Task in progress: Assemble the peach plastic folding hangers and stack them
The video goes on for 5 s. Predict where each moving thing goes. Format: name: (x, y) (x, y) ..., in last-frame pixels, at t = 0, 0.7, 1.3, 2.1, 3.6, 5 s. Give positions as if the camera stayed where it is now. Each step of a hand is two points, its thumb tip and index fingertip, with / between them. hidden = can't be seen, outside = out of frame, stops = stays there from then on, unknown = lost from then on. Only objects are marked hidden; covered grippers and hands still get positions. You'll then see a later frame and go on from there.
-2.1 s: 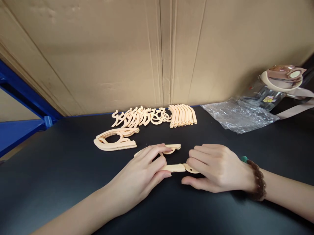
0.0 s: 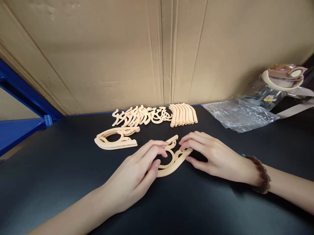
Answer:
peach folding hanger: (168, 161) (178, 169) (173, 169) (172, 170) (164, 168) (157, 157)
left hand: (157, 160)/(167, 160) (157, 162)/(167, 147) (172, 193)/(169, 141) (171, 187)/(173, 141) (152, 180)/(164, 146) (162, 175)/(149, 138)
right hand: (188, 156)/(182, 154) (185, 164)/(180, 151) (189, 202)/(172, 166) (192, 217)/(171, 180) (189, 161)/(181, 165) (186, 167)/(176, 140)

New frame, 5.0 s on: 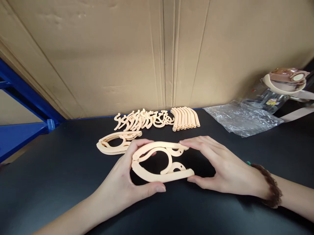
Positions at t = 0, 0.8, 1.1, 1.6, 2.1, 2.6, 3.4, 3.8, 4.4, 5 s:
peach folding hanger: (161, 163) (166, 169) (167, 171) (166, 176) (120, 134) (119, 138) (118, 139) stops
left hand: (166, 183)/(153, 144) (163, 185)/(164, 149) (164, 190)/(164, 148) (167, 195)/(167, 151) (126, 140)/(127, 120) (120, 142)/(125, 129) (118, 145)/(118, 127) (118, 142)/(119, 131) (103, 148)/(111, 126) (100, 150)/(110, 128)
right hand: (190, 173)/(180, 146) (186, 179)/(185, 173) (185, 181)/(187, 185) (184, 186)/(183, 186) (188, 167)/(184, 173) (187, 167)/(185, 173) (187, 166)/(184, 173) stops

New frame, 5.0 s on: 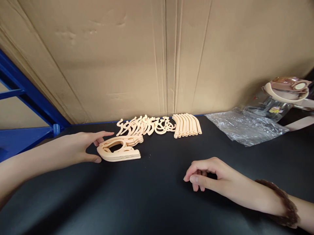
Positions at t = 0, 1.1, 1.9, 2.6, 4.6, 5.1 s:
pair of notched peach hanger arm extensions: hidden hidden hidden hidden (136, 190) (161, 205)
left hand: (102, 156)/(113, 134) (119, 160)/(122, 127) (118, 162)/(122, 127) (113, 126)/(110, 120) (146, 168)/(139, 175) (168, 188)/(165, 196)

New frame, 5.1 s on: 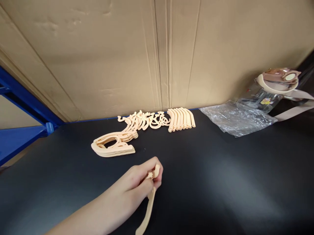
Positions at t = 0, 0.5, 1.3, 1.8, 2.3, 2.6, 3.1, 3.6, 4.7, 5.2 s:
pair of notched peach hanger arm extensions: (151, 195) (154, 174) (166, 187) (170, 176) (166, 178) (159, 177) (154, 180) (153, 180) (155, 169) (154, 169)
curved peach hanger arm: hidden hidden hidden hidden hidden hidden (190, 119) (190, 119) (190, 118) (189, 108)
curved peach hanger arm: hidden hidden hidden hidden hidden hidden (187, 119) (187, 119) (187, 117) (187, 107)
left hand: (159, 179)/(155, 186) (162, 152)/(163, 154) (162, 167)/(165, 146) (159, 157)/(158, 143) (161, 155)/(163, 149) (160, 154)/(162, 149) (160, 161)/(164, 149) (164, 167)/(163, 154) (157, 172)/(161, 153) (156, 175)/(162, 157)

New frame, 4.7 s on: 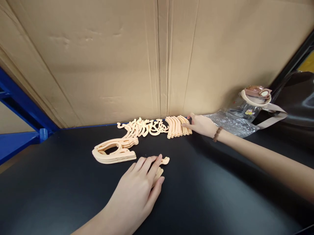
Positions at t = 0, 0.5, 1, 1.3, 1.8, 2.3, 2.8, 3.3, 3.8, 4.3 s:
pair of notched peach hanger arm extensions: (158, 173) (157, 174) (157, 175) (158, 174) (161, 172) (160, 174) (158, 170) (160, 167) (157, 168) (156, 164)
curved peach hanger arm: (187, 125) (187, 117) (182, 134) (182, 154) (183, 153) (182, 150) stops
curved peach hanger arm: (185, 125) (185, 115) (182, 132) (182, 150) (183, 150) (182, 147) stops
peach hanger hook: hidden hidden hidden hidden hidden hidden hidden (162, 127) (162, 126) (173, 159)
left hand: (161, 176)/(163, 158) (159, 179)/(164, 162) (153, 180)/(163, 159) (154, 182)/(162, 169) (154, 178)/(166, 165) (153, 179)/(168, 167) (152, 177)/(166, 164) (148, 176)/(167, 165) (153, 172)/(163, 160) (151, 167)/(161, 159)
right hand: (184, 123)/(188, 120) (186, 119)/(187, 116) (190, 140)/(181, 131) (187, 158)/(176, 150) (188, 156)/(179, 148) (184, 155)/(180, 146) (186, 153)/(180, 150) (168, 132)/(169, 134) (163, 124)/(166, 130) (180, 161)/(182, 166)

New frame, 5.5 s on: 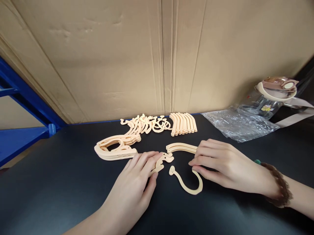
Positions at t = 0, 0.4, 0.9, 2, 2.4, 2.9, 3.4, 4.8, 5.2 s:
pair of notched peach hanger arm extensions: (158, 165) (156, 161) (155, 161) (151, 163) stops
curved peach hanger arm: (187, 149) (187, 149) (187, 149) (187, 149) (187, 149) (187, 149) (187, 149) (191, 148) (205, 152)
peach hanger hook: (188, 186) (188, 186) (188, 186) (188, 182) (188, 186) (179, 179) (178, 183) (206, 122) (215, 125)
right hand: (195, 167)/(192, 168) (197, 157)/(193, 158) (196, 151)/(192, 152) (191, 177)/(175, 174) (198, 170)/(176, 168) (207, 187)/(190, 199) (196, 226)/(177, 234) (204, 142)/(200, 141) (214, 131)/(205, 127)

